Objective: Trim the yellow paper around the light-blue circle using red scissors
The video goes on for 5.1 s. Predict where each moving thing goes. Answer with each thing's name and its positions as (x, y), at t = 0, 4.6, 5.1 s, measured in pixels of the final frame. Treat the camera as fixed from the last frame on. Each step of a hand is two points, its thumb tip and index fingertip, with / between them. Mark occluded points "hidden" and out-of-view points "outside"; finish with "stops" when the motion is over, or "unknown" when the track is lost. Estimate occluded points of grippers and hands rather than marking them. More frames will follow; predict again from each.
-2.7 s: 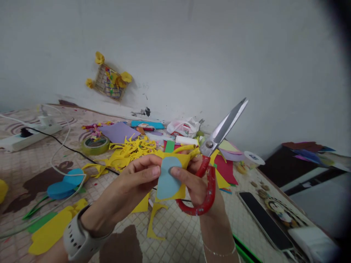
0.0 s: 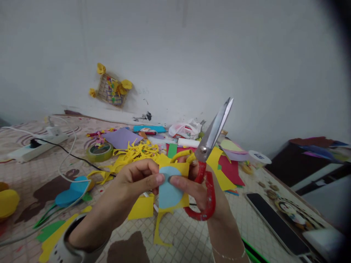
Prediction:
red-handled scissors: (203, 153) hidden (157, 180)
yellow paper with light-blue circle template: (172, 186) (123, 165) (117, 161)
left hand: (169, 177)/(159, 184) (140, 156)/(137, 181) (138, 155)/(137, 163)

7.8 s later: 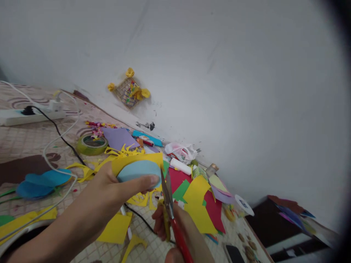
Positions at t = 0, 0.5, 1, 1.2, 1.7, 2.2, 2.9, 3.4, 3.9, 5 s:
red-handled scissors: (169, 210) (215, 197) (210, 197) (190, 202) (151, 209) (162, 207) stops
yellow paper with light-blue circle template: (138, 169) (162, 209) (162, 194) (149, 173) (125, 149) (143, 170) stops
left hand: (161, 177)/(156, 179) (173, 220)/(168, 229) (179, 204)/(171, 211) (163, 181)/(155, 187) (145, 154)/(138, 160) (160, 173)/(156, 182) (159, 172)/(157, 182) (163, 173)/(161, 182) (161, 174)/(157, 185) (161, 175)/(158, 181)
right hand: (168, 248)/(155, 223) (179, 217)/(187, 205) (175, 196)/(180, 196) (164, 218)/(163, 206) (142, 215)/(130, 224) (150, 235)/(138, 215) (140, 247)/(140, 212) (142, 248)/(140, 216) (154, 229)/(144, 205) (152, 239)/(146, 208)

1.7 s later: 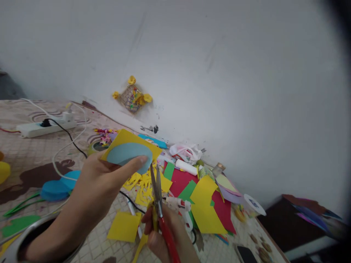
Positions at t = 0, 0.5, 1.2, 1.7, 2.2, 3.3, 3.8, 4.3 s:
red-handled scissors: (159, 208) (168, 205) (169, 206) (170, 205) (170, 205) (170, 204) (171, 205) (169, 209)
yellow paper with light-blue circle template: (131, 152) (148, 171) (148, 171) (148, 171) (148, 172) (148, 172) stops
left hand: (150, 156)/(143, 161) (164, 172)/(161, 181) (162, 172)/(162, 181) (167, 173)/(165, 181) (165, 173)/(162, 184) (165, 174)/(163, 180) (167, 177)/(161, 182) (163, 177)/(154, 199)
right hand: (150, 213)/(140, 223) (157, 230)/(147, 214) (149, 240)/(148, 210) (151, 241)/(148, 214) (161, 224)/(151, 204) (160, 233)/(153, 206) (159, 229)/(154, 214) outside/(149, 214)

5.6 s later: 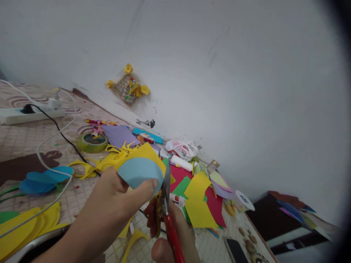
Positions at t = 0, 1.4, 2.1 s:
right hand: (154, 255)/(147, 202) (159, 245)/(156, 220) (155, 257)/(147, 212)

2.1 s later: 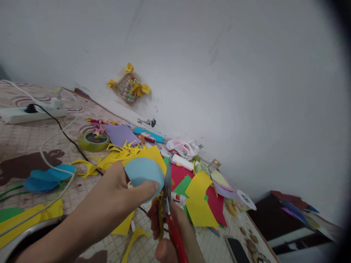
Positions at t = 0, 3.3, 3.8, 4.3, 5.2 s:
red-handled scissors: (167, 205) (176, 208) (200, 190) (188, 196) (167, 208)
yellow paper with light-blue circle template: (146, 170) (136, 167) (163, 209) (151, 178) (147, 177)
left hand: (161, 185)/(154, 197) (148, 180)/(137, 188) (164, 220)/(158, 222) (161, 174)/(157, 182) (159, 173)/(149, 186)
right hand: (157, 254)/(149, 210) (184, 245)/(167, 223) (166, 207)/(172, 201) unknown

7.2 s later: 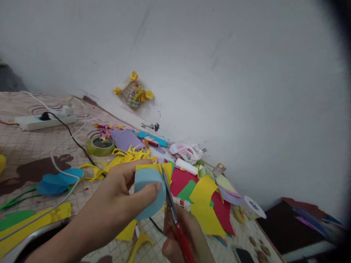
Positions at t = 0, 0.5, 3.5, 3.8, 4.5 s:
red-handled scissors: (173, 212) (175, 213) (226, 206) (191, 205) (168, 212)
yellow paper with light-blue circle template: (151, 188) (151, 188) (177, 217) (155, 176) (151, 176)
left hand: (166, 190)/(157, 198) (168, 197)/(167, 193) (196, 227)/(183, 224) (169, 177)/(164, 179) (168, 179)/(157, 181)
right hand: (163, 244)/(162, 226) (169, 248)/(168, 217) (184, 208)/(188, 204) (178, 240)/(162, 211) (156, 253)/(156, 209)

